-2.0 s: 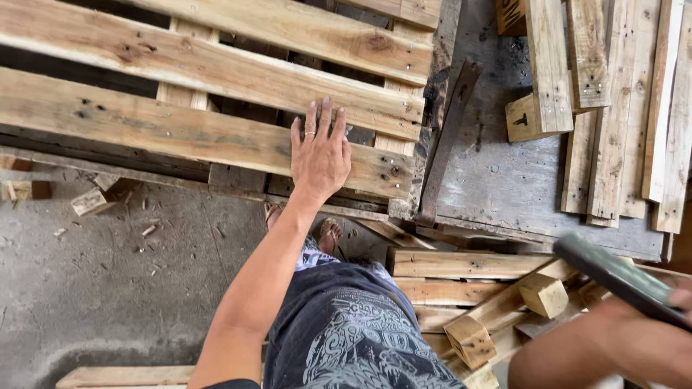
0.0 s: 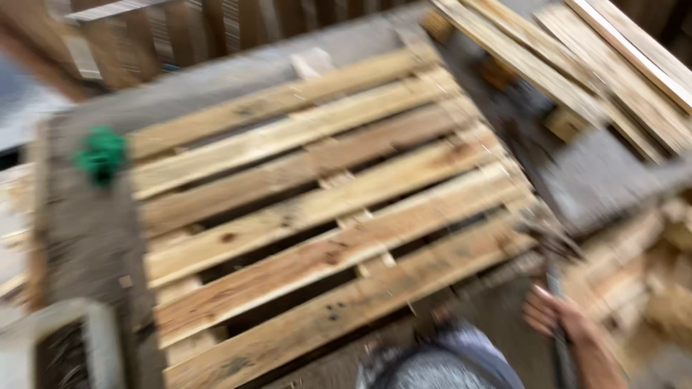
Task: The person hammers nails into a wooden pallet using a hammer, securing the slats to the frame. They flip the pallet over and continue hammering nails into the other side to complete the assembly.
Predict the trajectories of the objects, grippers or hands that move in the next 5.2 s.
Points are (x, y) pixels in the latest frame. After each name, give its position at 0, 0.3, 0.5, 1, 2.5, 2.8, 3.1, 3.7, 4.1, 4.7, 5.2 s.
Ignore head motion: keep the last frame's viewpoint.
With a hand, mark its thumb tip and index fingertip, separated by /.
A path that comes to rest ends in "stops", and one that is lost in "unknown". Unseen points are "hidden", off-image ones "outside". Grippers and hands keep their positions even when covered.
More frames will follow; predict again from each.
claw hammer: (554, 276) (532, 297) (533, 301) (542, 301) outside outside outside (638, 249) (608, 252) (609, 265) (600, 264)
right hand: (539, 287)/(546, 297) (527, 328)/(525, 318) (526, 331)/(523, 320) (540, 337)/(532, 327) (657, 310)/(636, 306) (656, 306)/(635, 303) (661, 304)/(640, 300) (598, 272)/(614, 273) (577, 268)/(587, 272) (587, 285)/(594, 288) (584, 276)/(593, 275)

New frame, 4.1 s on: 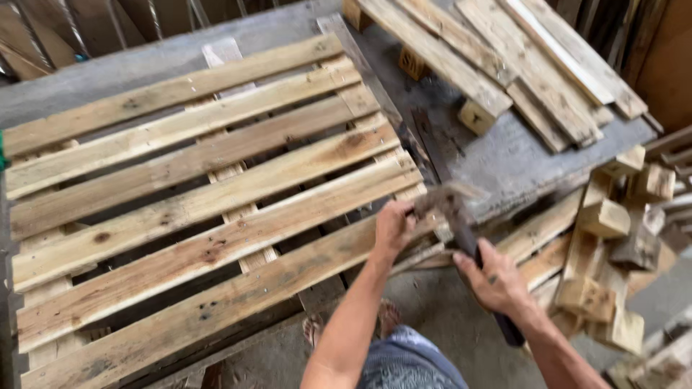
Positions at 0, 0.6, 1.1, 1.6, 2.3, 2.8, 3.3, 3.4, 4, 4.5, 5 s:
claw hammer: (467, 240) (470, 252) (460, 252) (459, 256) (472, 251) (469, 244) (466, 246) (467, 243) (482, 181) (473, 181) (473, 181)
left hand: (414, 217)/(418, 207) (371, 227)/(356, 199) (371, 231)/(358, 204) (371, 230)/(360, 205) (367, 228)/(356, 203) (360, 226)/(348, 204) (354, 225)/(341, 208) (350, 224)/(338, 209) (328, 367)/(323, 360) (199, 367)/(205, 344) (158, 300)/(175, 270)
right hand: (462, 255)/(473, 258) (470, 271)/(478, 274) (467, 262)/(477, 261) (455, 272)/(466, 272) (471, 273)/(478, 272) (463, 269)/(473, 268) (457, 258)/(470, 254) (459, 266)/(471, 266) (475, 195)/(485, 186) (409, 240)/(397, 254) (428, 222)/(396, 207)

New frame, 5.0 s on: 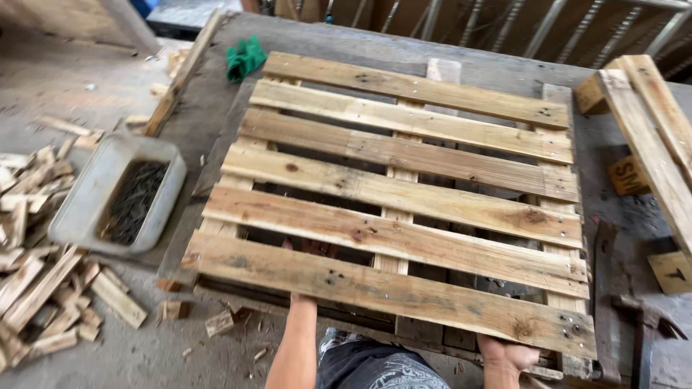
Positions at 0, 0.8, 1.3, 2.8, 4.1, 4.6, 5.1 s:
wooden pallet: (402, 176) (412, 177) (433, 123) (449, 55) (378, 178) (379, 193) (387, 190)
left hand: (285, 239)/(308, 224) (235, 219)/(265, 216) outside (286, 142)/(245, 129) (223, 243)/(176, 225) (216, 243)/(171, 226) (212, 244)/(162, 227)
right hand: (547, 339)/(519, 301) (634, 353)/(596, 299) outside (407, 107)/(471, 85) (448, 184)/(466, 171) (556, 319)/(572, 320) (538, 312)/(544, 328)

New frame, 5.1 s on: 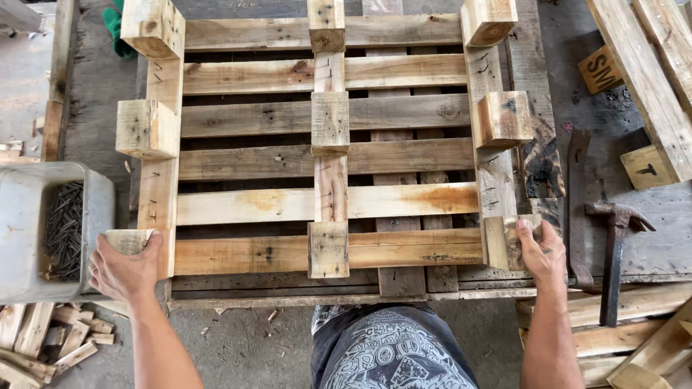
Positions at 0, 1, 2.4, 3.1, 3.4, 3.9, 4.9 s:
claw hammer: (614, 251) (614, 251) (583, 203) (320, 192) (345, 197) (362, 207) (321, 179)
wooden pallet: (330, 138) (332, 141) (306, 147) (310, 136) (312, 141) (302, 144) (302, 144)
left hand: (162, 239)/(96, 237) (159, 234)/(97, 233) outside/(419, 356) (389, 268)/(336, 240) (395, 273)/(342, 238) (379, 263)/(328, 232) (381, 250)/(326, 226)
right hand: (520, 222)/(527, 235) (528, 220)/(524, 237) (584, 222)/(586, 211) (393, 213)/(400, 203) (412, 214)/(414, 203) (416, 224)/(424, 218) (399, 180)/(411, 167)

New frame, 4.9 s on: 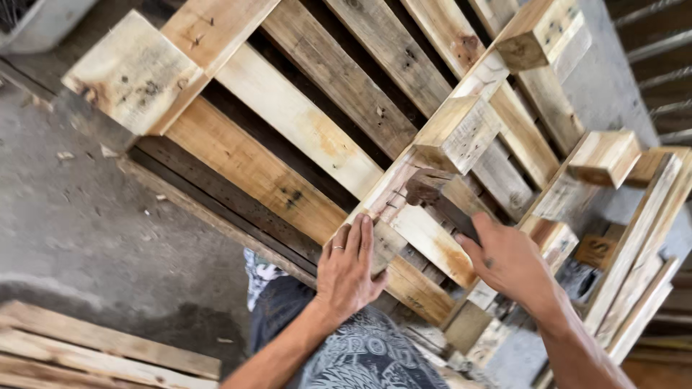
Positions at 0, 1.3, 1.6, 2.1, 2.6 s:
claw hammer: (449, 211) (535, 168) (461, 181) (455, 205) (436, 222)
wooden pallet: (432, 140) (441, 146) (443, 138) (448, 139) (450, 141)
left hand: (386, 270)/(364, 216) (392, 259)/(377, 201) (388, 260)/(375, 204) stops
right hand: (460, 237)/(474, 233) (496, 202)/(505, 205) (471, 207)/(488, 202) (452, 233)/(465, 236) (423, 237)/(435, 242)

